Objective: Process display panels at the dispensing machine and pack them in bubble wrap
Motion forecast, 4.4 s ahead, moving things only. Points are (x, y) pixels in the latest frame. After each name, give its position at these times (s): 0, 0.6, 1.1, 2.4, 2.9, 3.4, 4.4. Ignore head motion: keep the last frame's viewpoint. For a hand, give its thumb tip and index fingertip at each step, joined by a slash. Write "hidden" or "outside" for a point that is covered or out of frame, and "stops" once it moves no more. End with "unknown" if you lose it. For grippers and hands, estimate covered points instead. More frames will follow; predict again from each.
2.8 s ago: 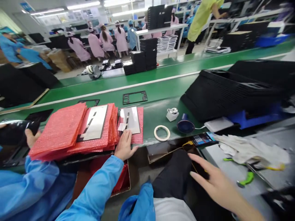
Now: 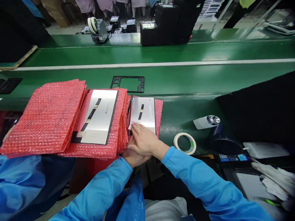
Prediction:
small translucent film piece: (131, 126) (135, 127) (136, 122) (135, 122) (132, 122) (132, 120) (133, 115)
left hand: (151, 148)/(147, 131) (159, 152)/(151, 132) stops
right hand: (126, 147)/(131, 127) (139, 137)/(140, 123) (142, 127)/(141, 117) (139, 125)/(139, 115) (132, 133)/(134, 120) (132, 135)/(134, 122) (130, 121)/(136, 110)

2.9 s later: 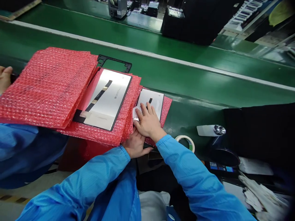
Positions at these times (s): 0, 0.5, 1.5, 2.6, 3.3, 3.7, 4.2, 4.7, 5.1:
small translucent film piece: (136, 114) (136, 111) (137, 107) (139, 96) hidden hidden hidden hidden hidden
right hand: (133, 124)/(137, 112) (132, 127)/(136, 114) (133, 113)/(140, 102) (134, 100)/(141, 93) (134, 104)/(141, 96) (136, 104)/(142, 96) (135, 107)/(142, 98) (135, 110)/(142, 101) (137, 110)/(139, 105)

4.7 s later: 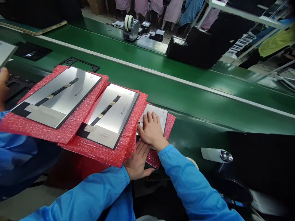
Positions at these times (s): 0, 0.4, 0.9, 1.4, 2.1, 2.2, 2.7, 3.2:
left hand: (154, 169)/(150, 145) (156, 170)/(152, 146) (150, 171)/(149, 149) (151, 170)/(150, 149) (148, 162)/(149, 142) (148, 159)/(148, 139) (146, 154)/(145, 134) (146, 157)/(147, 137)
right hand: (137, 123)/(144, 114) (140, 123)/(141, 118) (140, 113)/(143, 107) (141, 114)/(145, 107) (156, 159)/(154, 153) (158, 165)/(155, 165) (158, 180)/(154, 180) (138, 118)/(136, 119)

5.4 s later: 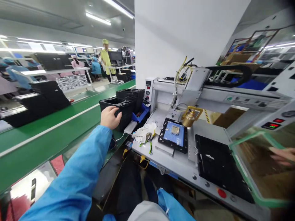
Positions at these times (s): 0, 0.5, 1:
black plastic frame: (115, 102) (144, 120) (173, 138)

